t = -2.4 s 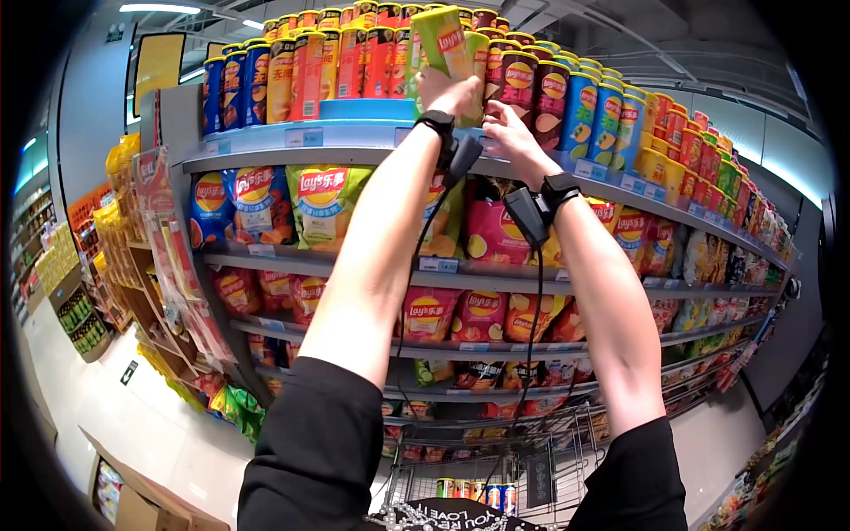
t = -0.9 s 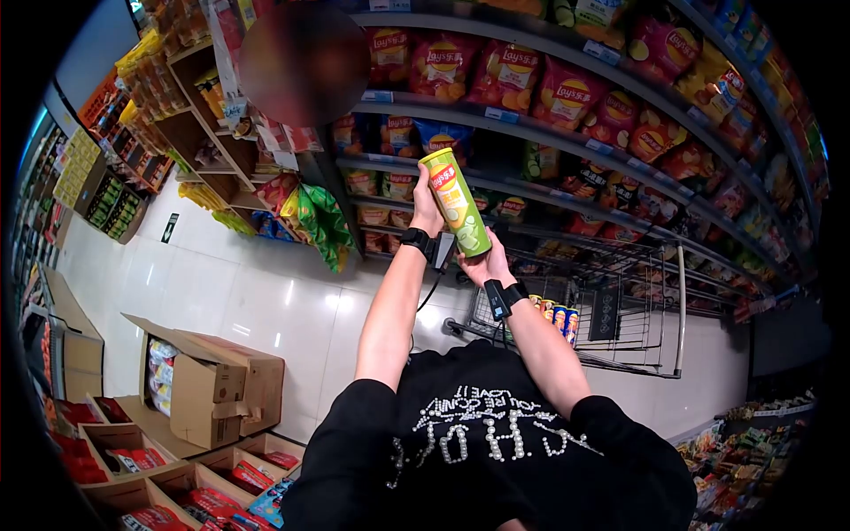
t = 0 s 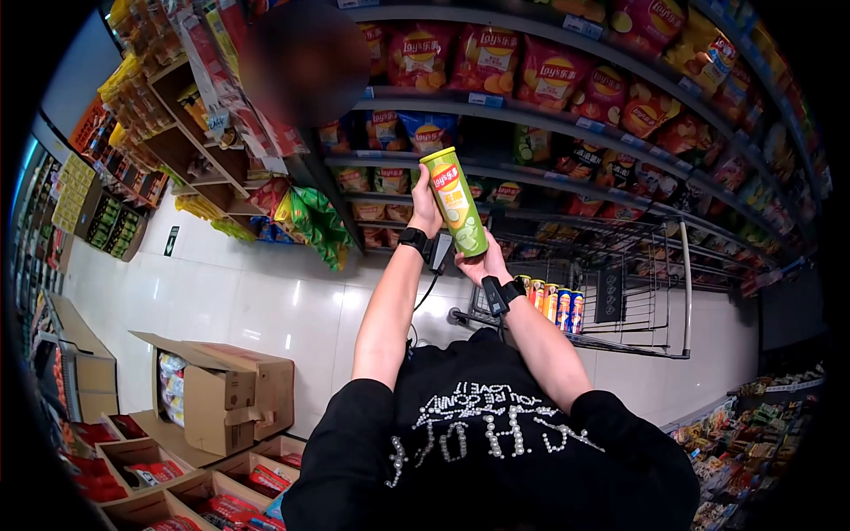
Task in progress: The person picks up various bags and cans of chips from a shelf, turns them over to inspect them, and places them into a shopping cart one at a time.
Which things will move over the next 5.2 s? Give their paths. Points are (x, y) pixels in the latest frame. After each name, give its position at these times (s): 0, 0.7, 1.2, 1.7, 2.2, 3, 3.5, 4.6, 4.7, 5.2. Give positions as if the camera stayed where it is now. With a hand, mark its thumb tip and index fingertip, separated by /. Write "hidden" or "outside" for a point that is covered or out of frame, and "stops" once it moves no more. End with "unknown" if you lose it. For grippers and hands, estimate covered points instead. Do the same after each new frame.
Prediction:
light green Lay's chip can: (454, 202) (474, 207) (517, 255) (508, 293) stops
left hand: (422, 159)/(454, 162) (474, 183)/(476, 185) (528, 245)/(514, 243) (516, 292)/(503, 292) (504, 302)/(496, 305) (508, 215)/(510, 212) outside unknown
right hand: (486, 222)/(463, 222) (503, 227)/(483, 228) (530, 271)/(526, 269) (528, 293)/(524, 294) (525, 296)/(520, 298) (600, 211)/(596, 205) (707, 4)/outside unknown

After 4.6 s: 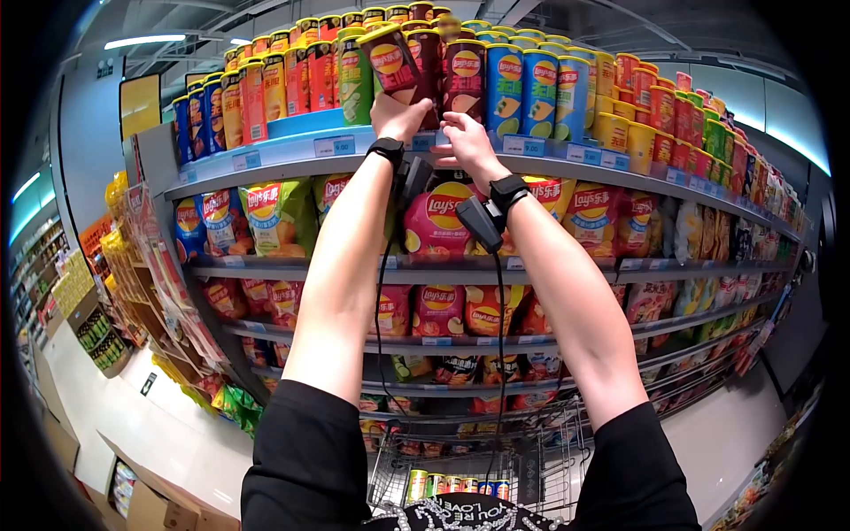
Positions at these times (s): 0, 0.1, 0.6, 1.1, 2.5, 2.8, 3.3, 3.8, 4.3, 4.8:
maroon Lay's chip can: (397, 72) (378, 68) (326, 156) (332, 376) (346, 451) (352, 452) (387, 468) (399, 477) (406, 488) (403, 487)
left hand: (425, 99)/(405, 106) (410, 84)/(401, 93) (344, 160)/(339, 160) (314, 353)/(332, 354) (315, 419)/(341, 420) (322, 421)/(347, 423) (389, 466)/(387, 462) (408, 484)/(391, 480) (409, 494)/(396, 488) (409, 494)/(398, 493)
right hand: (445, 122)/(444, 113) (440, 121)/(439, 111) (382, 174)/(362, 182) (368, 398)/(349, 397) (376, 472)/(362, 470) (381, 473)/(366, 471) (406, 487)/(401, 484) (410, 484)/(407, 484) (426, 479)/(421, 481) (430, 482)/(427, 483)

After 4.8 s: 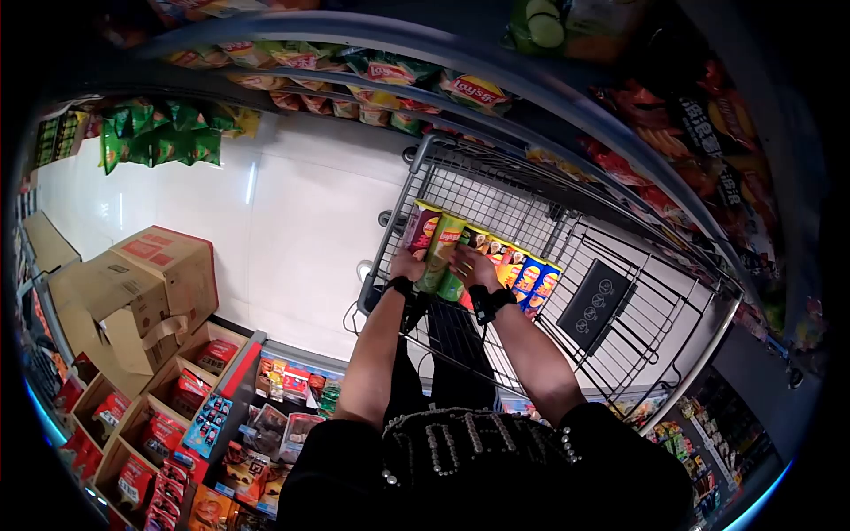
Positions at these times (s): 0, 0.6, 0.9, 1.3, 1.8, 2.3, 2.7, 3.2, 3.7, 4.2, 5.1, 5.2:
maroon Lay's chip can: hidden hidden hidden hidden hidden hidden hidden hidden (437, 468) (467, 465) (465, 417) (469, 430)
left hand: (428, 257)/(410, 244) (397, 271)/(405, 275) outside/(750, 491) unknown
right hand: (468, 248)/(460, 242) (575, 300)/(565, 282) (774, 415)/(790, 385) unknown

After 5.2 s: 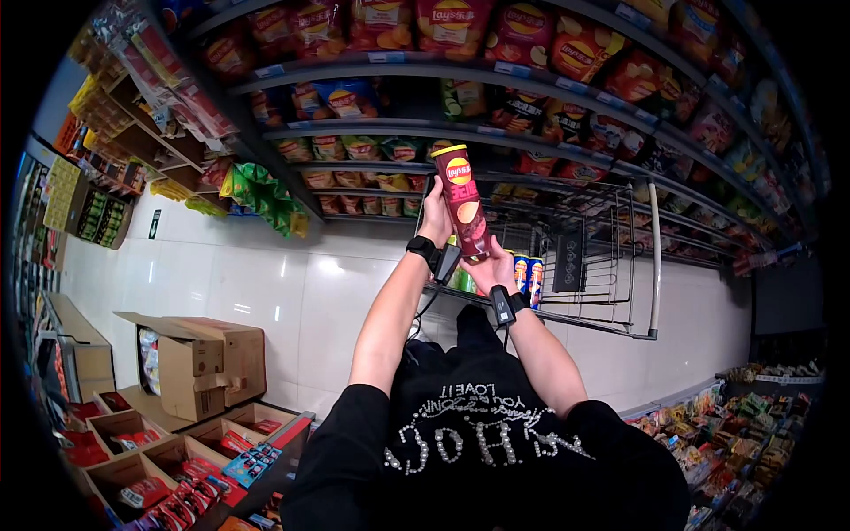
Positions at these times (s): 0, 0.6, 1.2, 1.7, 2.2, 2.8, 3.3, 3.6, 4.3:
maroon Lay's chip can: (462, 203) (483, 246) (513, 235) (513, 241) (516, 253) (520, 247) stops
left hand: (435, 171)/(462, 172) (468, 214)/(452, 209) (499, 232)/(486, 221) (500, 241)/(489, 230) (505, 249)/(492, 241) (473, 254)/(470, 251) (441, 87)/(439, 81) outside unknown
right hand: (495, 231)/(475, 227) (517, 254)/(509, 253) (527, 250)/(526, 235) (532, 255)/(528, 240) (533, 262)/(532, 243) (515, 250)/(510, 239) (578, 95)/(573, 79) outside unknown

